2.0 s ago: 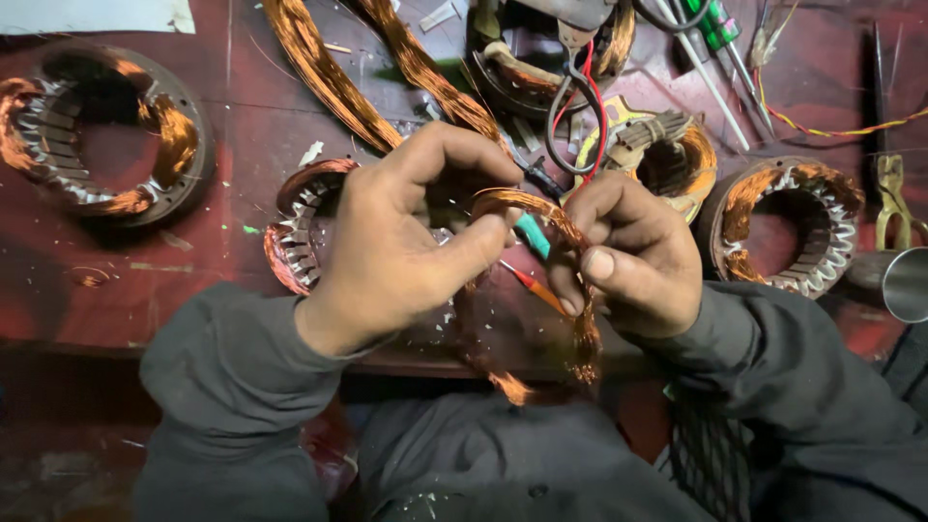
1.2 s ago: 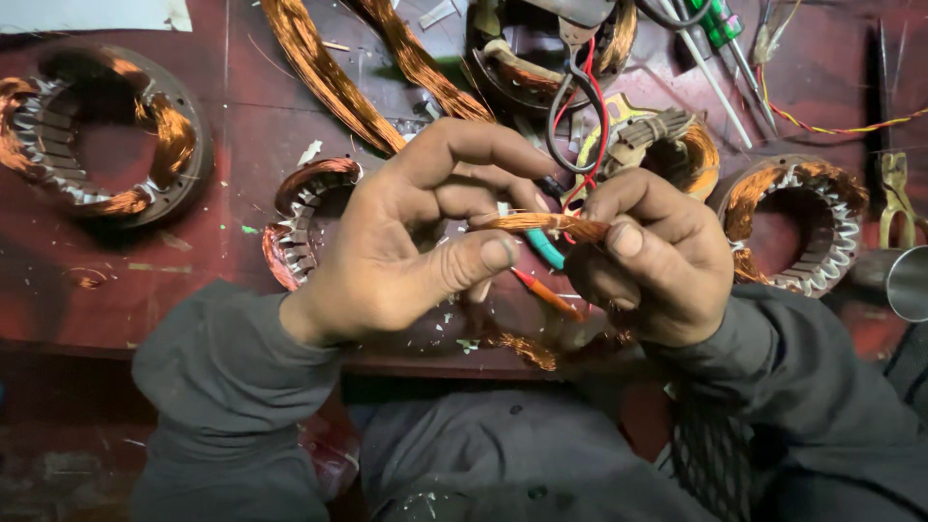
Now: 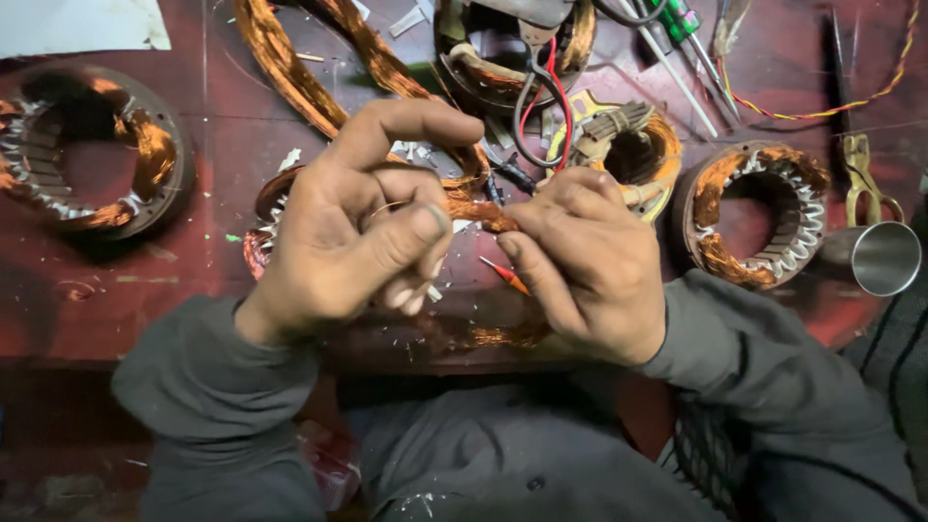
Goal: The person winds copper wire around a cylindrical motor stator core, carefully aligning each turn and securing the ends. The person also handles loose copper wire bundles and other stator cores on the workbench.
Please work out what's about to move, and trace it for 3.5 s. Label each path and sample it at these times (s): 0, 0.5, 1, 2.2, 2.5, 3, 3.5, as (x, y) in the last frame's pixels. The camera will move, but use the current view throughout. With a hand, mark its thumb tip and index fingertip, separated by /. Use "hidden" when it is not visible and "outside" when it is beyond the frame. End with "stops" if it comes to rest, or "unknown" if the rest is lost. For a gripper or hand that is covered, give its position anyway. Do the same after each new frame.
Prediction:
copper wire coil: (490, 261) (427, 212) (437, 193) (428, 141) (440, 105) (383, 72) (304, 123)
left hand: (437, 211)/(464, 131) (257, 63)/(307, 75) (357, 108)/(368, 60) (218, 65)/(265, 94) (197, 77)/(223, 58) (127, 116)/(117, 75) (24, 76)/(36, 49)
right hand: (506, 235)/(504, 204) (528, 227)/(533, 129) (496, 172)/(482, 87) (515, 204)/(536, 123) (404, 245)/(372, 184) (339, 183)/(270, 119) (408, 198)/(415, 179)

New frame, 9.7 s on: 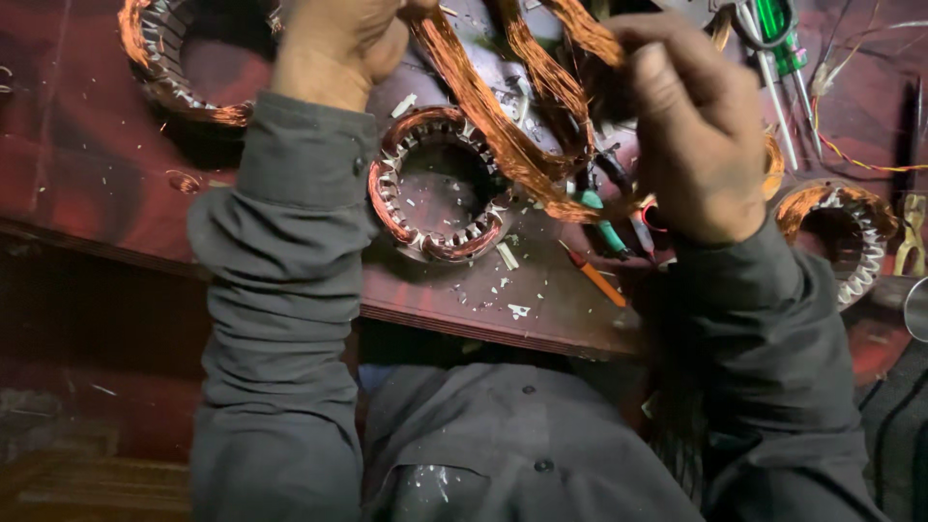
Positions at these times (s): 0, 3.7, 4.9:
copper wire coil: (536, 94) (662, 63) (731, 119)
left hand: outside outside (498, 192)/(503, 151)
right hand: (643, 54)/(601, 44) (603, 95)/(642, 28) (562, 221)/(596, 199)

